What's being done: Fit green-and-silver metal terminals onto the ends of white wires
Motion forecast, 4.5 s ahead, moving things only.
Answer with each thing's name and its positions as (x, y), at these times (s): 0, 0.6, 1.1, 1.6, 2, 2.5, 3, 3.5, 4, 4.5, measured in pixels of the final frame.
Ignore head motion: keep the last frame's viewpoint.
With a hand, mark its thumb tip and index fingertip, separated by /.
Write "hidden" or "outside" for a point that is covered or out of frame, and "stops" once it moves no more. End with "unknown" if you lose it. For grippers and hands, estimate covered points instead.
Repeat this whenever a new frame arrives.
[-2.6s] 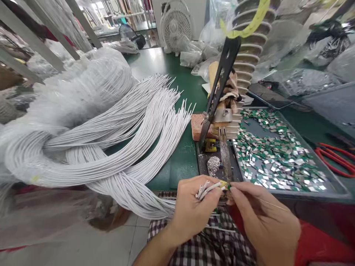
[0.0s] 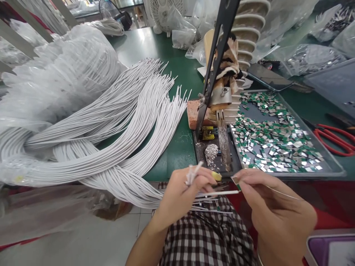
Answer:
bunch of white wires: (192, 175) (206, 191) (200, 186) (204, 187) (200, 179) (201, 177) (200, 177) (199, 180) (199, 173) (197, 172)
thin solder wire: (277, 192) (283, 209) hidden hidden hidden (268, 188) (276, 199) (277, 203) (273, 184) (267, 193)
green-and-silver terminal: hidden hidden hidden hidden (247, 170) (227, 171) (231, 174) (230, 177) (222, 168) (221, 165)
left hand: (210, 175)/(216, 188) (228, 187)/(227, 199) (224, 184)/(230, 188) (227, 189)/(233, 187) (213, 175)/(220, 187) (215, 172)/(221, 184) (217, 174)/(222, 187) (217, 176)/(220, 189) (219, 177)/(217, 190) (219, 173)/(218, 188)
right hand: (239, 181)/(241, 184) (235, 191)/(228, 192) (251, 160)/(247, 162) unknown

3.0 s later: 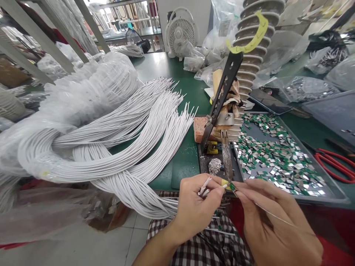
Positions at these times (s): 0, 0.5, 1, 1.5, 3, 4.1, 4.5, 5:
bunch of white wires: (204, 189) (202, 192) (203, 185) (201, 183) (208, 205) (204, 191) (204, 193) (203, 188)
thin solder wire: (275, 216) (275, 219) (272, 202) (266, 210) (278, 216) (269, 203) (269, 205) (273, 214)
green-and-silver terminal: (233, 188) (232, 191) (225, 182) (224, 179) hidden hidden hidden hidden
left hand: (220, 187)/(224, 200) (219, 190)/(223, 202) (222, 190)/(220, 203) (221, 186)/(220, 200) (228, 199)/(228, 217) (220, 187)/(227, 201) (218, 189)/(226, 202) (218, 185)/(226, 199)
right hand: (240, 192)/(235, 189) (247, 201)/(239, 199) (246, 192)/(232, 187) (238, 194)/(236, 189) (235, 205)/(233, 217) (234, 189)/(231, 190) (238, 189)/(232, 188) (240, 195)/(235, 191)

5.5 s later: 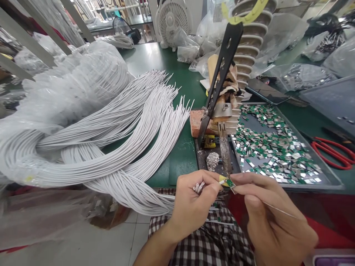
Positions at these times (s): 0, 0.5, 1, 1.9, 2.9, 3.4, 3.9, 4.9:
bunch of white wires: (199, 188) (199, 182) (197, 179) (178, 183) (202, 202) (197, 188) (200, 183) (197, 188)
thin solder wire: (272, 207) (269, 192) (271, 204) (276, 199) (266, 198) (264, 195) (263, 192) (269, 204)
green-and-silver terminal: (231, 184) (224, 177) (225, 173) hidden hidden hidden hidden hidden
green-and-silver terminal: hidden hidden hidden hidden hidden (249, 162) (227, 178) (230, 185)
left hand: (216, 184)/(222, 197) (219, 184)/(219, 196) (222, 183)/(218, 194) (195, 173)/(206, 179) (225, 198)/(226, 208) (214, 181)/(219, 190) (218, 182)/(222, 193) (218, 185)/(223, 197)
right hand: (244, 191)/(235, 192) (244, 184)/(230, 181) (238, 185)/(235, 183) (237, 192)/(245, 199) (237, 191)/(235, 209) (252, 158)/(252, 166) (228, 179)/(227, 180) (238, 190)/(233, 187)

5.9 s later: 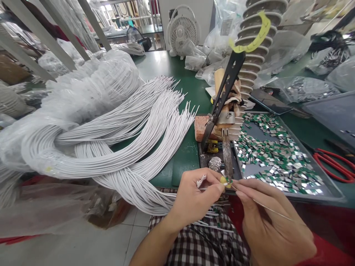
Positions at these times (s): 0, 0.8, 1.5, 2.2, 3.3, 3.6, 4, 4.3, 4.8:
bunch of white wires: (201, 181) (201, 197) (200, 211) (194, 197) (200, 188) (200, 185) (198, 187) (207, 190) (208, 190)
thin solder wire: (265, 206) (275, 210) (273, 239) hidden (273, 207) (269, 212) (270, 215) (269, 196) (263, 201)
green-and-silver terminal: (226, 177) (234, 195) hidden hidden hidden hidden hidden hidden hidden
left hand: (222, 186)/(222, 195) (217, 189)/(224, 203) (235, 228)/(229, 209) (222, 198)/(220, 205) (221, 187)/(222, 196) (222, 185)/(224, 192) (224, 186)/(224, 194) (227, 191)/(228, 199) (225, 194)/(226, 204)
right hand: (236, 189)/(234, 188) (239, 195)/(241, 197) (224, 213)/(222, 214) (262, 171)/(261, 178) (248, 191)/(233, 181) (237, 190)/(235, 188) (236, 193)/(234, 188) (242, 186)/(234, 192) (235, 186)/(231, 194)

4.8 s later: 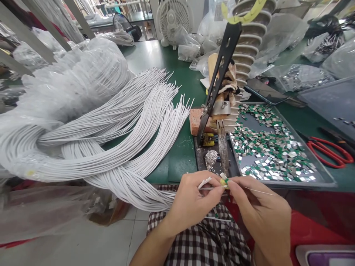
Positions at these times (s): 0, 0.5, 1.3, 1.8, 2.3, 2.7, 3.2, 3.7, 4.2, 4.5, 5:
bunch of white wires: (204, 184) (195, 175) (203, 190) (209, 199) (205, 195) (200, 187) (201, 182) (200, 180) (203, 177) (202, 175) (204, 178)
thin solder wire: (258, 191) (265, 203) (268, 202) (267, 212) (264, 208) (268, 196) (273, 184) (263, 196) (265, 201) (265, 199) (272, 193)
green-and-silver terminal: (225, 178) (222, 171) (228, 186) hidden hidden hidden hidden hidden hidden hidden hidden
green-and-silver terminal: hidden hidden hidden hidden hidden hidden (237, 180) (224, 178) (228, 180) (228, 176) (226, 179)
left hand: (221, 187)/(222, 196) (220, 179)/(218, 187) (216, 182)/(218, 197) (228, 201)/(222, 207) (229, 194)/(223, 206) (221, 190)/(224, 193) (213, 180)/(220, 192) (212, 179)/(221, 194) (212, 178)/(220, 193) (212, 175)/(221, 190) (217, 180)/(223, 192)
right hand: (231, 179)/(227, 187) (234, 183)/(233, 181) (233, 186)/(231, 186) (222, 194)/(220, 200) (227, 194)/(222, 199) (248, 155)/(243, 158) (240, 173)/(240, 172) (224, 180)/(225, 181) (235, 185)/(231, 182) (233, 183)/(230, 178) (241, 180)/(232, 183)

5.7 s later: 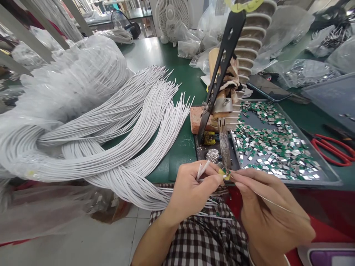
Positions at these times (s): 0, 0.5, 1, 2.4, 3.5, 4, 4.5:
bunch of white wires: (202, 170) (202, 176) (215, 198) (205, 184) (203, 180) (201, 181) (200, 178)
thin solder wire: (270, 201) (275, 206) (275, 213) hidden (268, 195) (267, 195) (270, 201)
left hand: (220, 176)/(220, 191) (219, 181)/(218, 196) (219, 194)/(221, 204) (219, 181)/(222, 187) (219, 176)/(224, 187) (220, 179)/(223, 189) (218, 175)/(222, 186)
right hand: (235, 181)/(235, 177) (240, 186)/(234, 178) (230, 201)/(232, 199) (259, 156)/(256, 159) (232, 176)/(230, 177) (234, 178)/(230, 177) (233, 180)/(231, 177)

